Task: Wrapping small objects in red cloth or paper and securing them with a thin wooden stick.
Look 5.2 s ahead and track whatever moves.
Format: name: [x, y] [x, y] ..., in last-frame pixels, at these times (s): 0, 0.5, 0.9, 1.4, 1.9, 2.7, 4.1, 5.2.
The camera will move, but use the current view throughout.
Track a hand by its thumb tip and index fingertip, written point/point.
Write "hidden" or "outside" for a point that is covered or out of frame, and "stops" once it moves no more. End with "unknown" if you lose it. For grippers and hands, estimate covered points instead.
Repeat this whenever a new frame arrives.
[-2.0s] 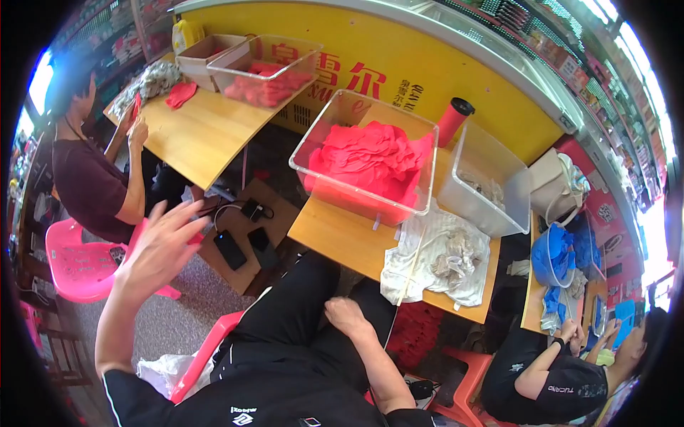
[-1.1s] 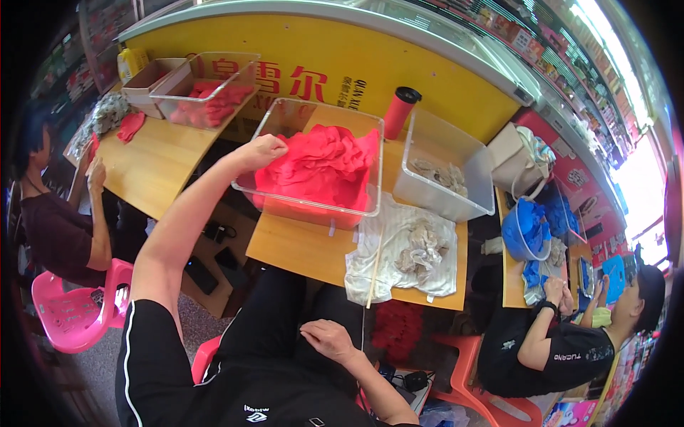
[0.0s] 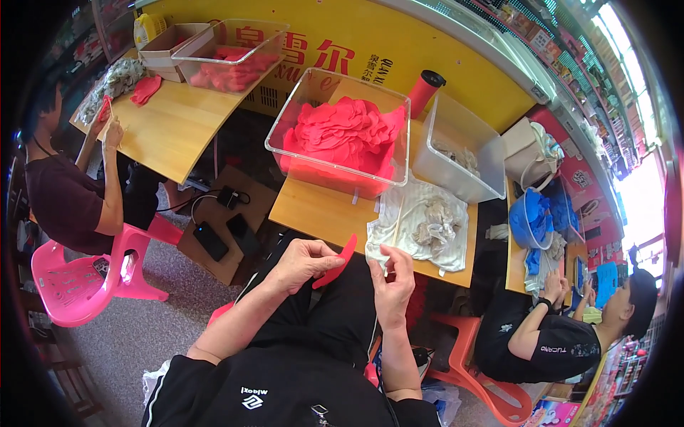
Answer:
red fabric piece: [337, 264] [344, 267] [336, 270] [330, 269] [322, 263] [326, 284] [339, 271] [335, 255]
left hand: [341, 261]/[338, 263] [338, 262]/[340, 264] [336, 267]/[339, 264] [338, 254]/[340, 250] [329, 255]/[331, 250] [332, 270]/[333, 267] [332, 266]/[340, 267] [337, 260]/[332, 254]
right hand: [371, 261]/[378, 251] [355, 267]/[355, 267] [345, 273]/[350, 272] [330, 275]/[342, 255] [324, 275]/[334, 258] [470, 377]/[441, 398] [339, 261]/[336, 257] [342, 260]/[337, 261]

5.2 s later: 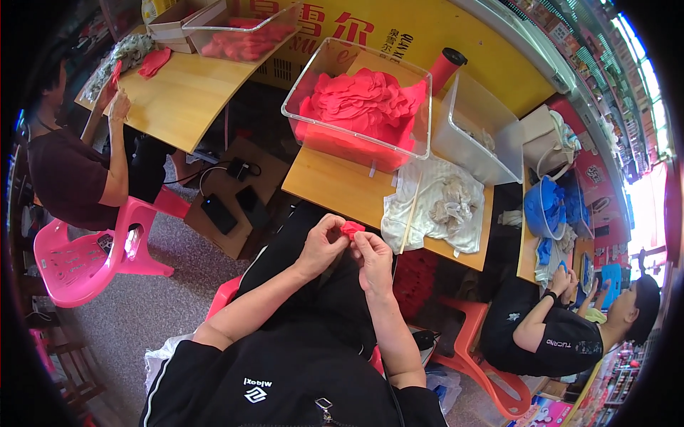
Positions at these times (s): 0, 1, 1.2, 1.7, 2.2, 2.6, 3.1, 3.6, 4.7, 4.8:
red fabric piece: [351, 230] [341, 226] [341, 228] [334, 231] [335, 237] [342, 235] [336, 228] [335, 236] stops
left hand: [352, 234]/[347, 229] [336, 226]/[339, 221] [333, 229]/[334, 226] [329, 235]/[338, 230] [330, 235]/[335, 230] [342, 238]/[347, 230] [339, 228]/[339, 221] [340, 237]/[345, 231] [336, 229]/[337, 245] [336, 231]/[338, 244]
right hand: [358, 235]/[352, 236] [340, 243]/[336, 240] [331, 246]/[327, 242] [333, 244]/[326, 244] [355, 229]/[349, 225] [360, 225]/[358, 220] [344, 236]/[348, 229] [338, 244]/[341, 241] [343, 240]/[343, 236] [343, 240]/[342, 237]

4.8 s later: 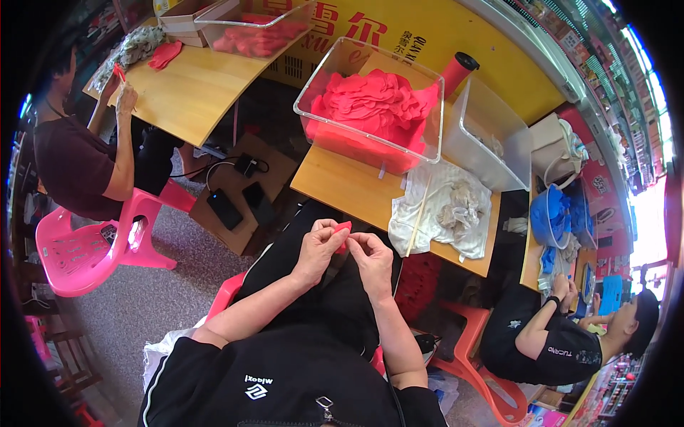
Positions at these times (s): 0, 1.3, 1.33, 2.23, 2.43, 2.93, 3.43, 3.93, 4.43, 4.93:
red fabric piece: [342, 234] [358, 230] [355, 232] [352, 236] [352, 240] [351, 240] [432, 184] [443, 169] stops
left hand: [343, 230]/[344, 244] [342, 233]/[350, 232] [343, 234]/[352, 234] [341, 239]/[338, 243] [342, 226]/[339, 228] [342, 227]/[342, 226] [316, 195]/[308, 201] [363, 93]/[358, 89] [358, 98]/[357, 93] [357, 90]/[348, 90]
right hand: [349, 240]/[349, 237] [366, 236]/[361, 232] [365, 236]/[359, 234] [363, 245]/[365, 242] [364, 248]/[367, 243] [372, 243]/[371, 238] [444, 191]/[445, 187] [450, 173]/[452, 173] [458, 203]/[462, 200] [442, 242]/[445, 241]

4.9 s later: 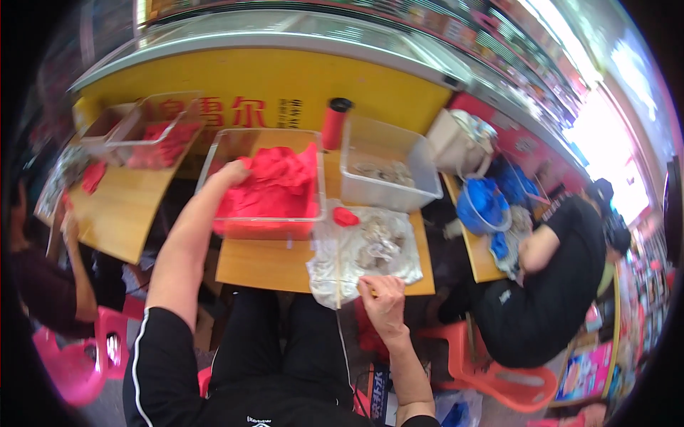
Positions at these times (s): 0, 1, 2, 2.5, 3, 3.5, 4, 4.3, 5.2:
red fabric piece: hidden [286, 260] [290, 304] [300, 304] [301, 318] [278, 310] [286, 308] [281, 308] [276, 305]
left hand: [252, 172]/[245, 175] [260, 269]/[264, 269] [292, 306]/[293, 309] [287, 306]/[288, 304] [292, 315]/[295, 311] [279, 306]/[281, 298] [285, 302]/[290, 301] [283, 298]/[290, 296] [277, 298]/[278, 294]
right hand: [362, 284]/[364, 281] [333, 302]/[316, 295] [318, 307]/[325, 295] [305, 312]/[308, 312] [310, 306]/[309, 303] [284, 318]/[288, 306] [287, 316]/[290, 310] [286, 313]/[288, 297] [281, 317]/[282, 304]

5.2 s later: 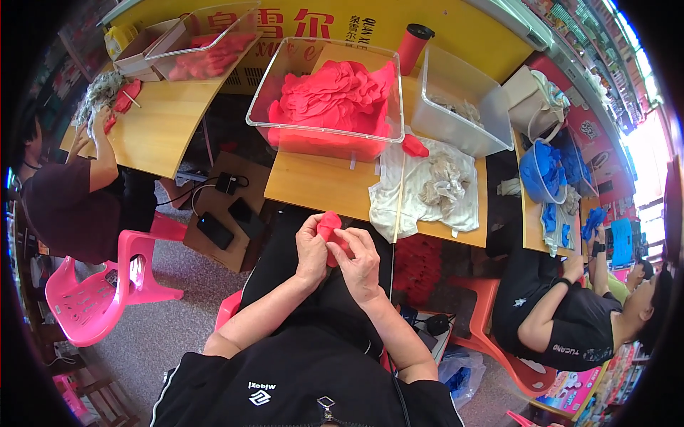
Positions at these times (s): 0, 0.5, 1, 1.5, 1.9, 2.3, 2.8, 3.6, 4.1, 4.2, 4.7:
red fabric piece: [330, 231] [329, 240] [347, 248] [346, 241] [337, 240] [337, 234] [326, 234] [324, 231] [325, 226] [328, 225] [338, 228]
left hand: [332, 223]/[333, 218] [329, 231]/[330, 233] [343, 250]/[347, 246] [341, 240]/[350, 241] [340, 243]/[337, 236] [333, 238]/[330, 229] [332, 234]/[332, 225] [328, 228]/[331, 222] [328, 223]/[332, 216] [332, 223]/[335, 218] [335, 234]/[340, 229]
right hand: [334, 245]/[338, 231] [339, 246]/[339, 239] [355, 240]/[356, 236] [356, 242]/[355, 236] [351, 238]/[350, 240] [347, 245]/[343, 249] [328, 254]/[323, 257] [445, 353]/[400, 334] [330, 239]/[333, 232] [336, 232]/[339, 226] [349, 224]/[349, 221]

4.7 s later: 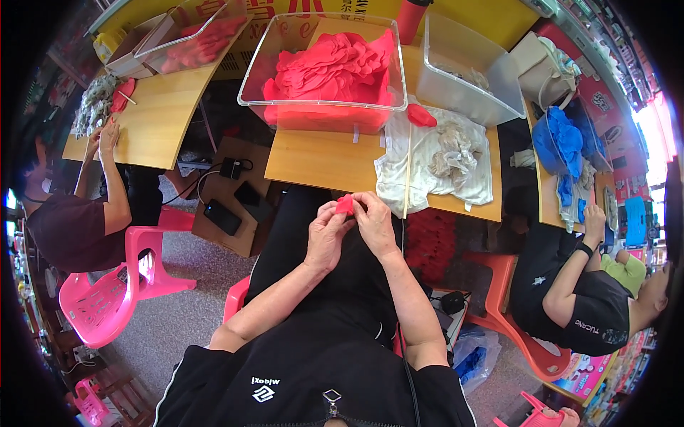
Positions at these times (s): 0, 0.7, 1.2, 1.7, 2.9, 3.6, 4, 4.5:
red fabric piece: [344, 205] [359, 202] [355, 208] [348, 208] [433, 105] stops
left hand: [341, 211]/[346, 206] [338, 204]/[346, 197] [348, 214]/[344, 209] [326, 200]/[328, 208] [310, 203]/[312, 204] [301, 64]/[299, 57] [326, 66]/[315, 67] [338, 122]/[341, 127]
right hand: [355, 200]/[355, 197] [372, 208]/[368, 204] [361, 212]/[358, 209] [365, 213]/[367, 211] [448, 102]/[452, 101] [359, 253]/[359, 249] [365, 250]/[366, 245] [408, 200]/[407, 191]

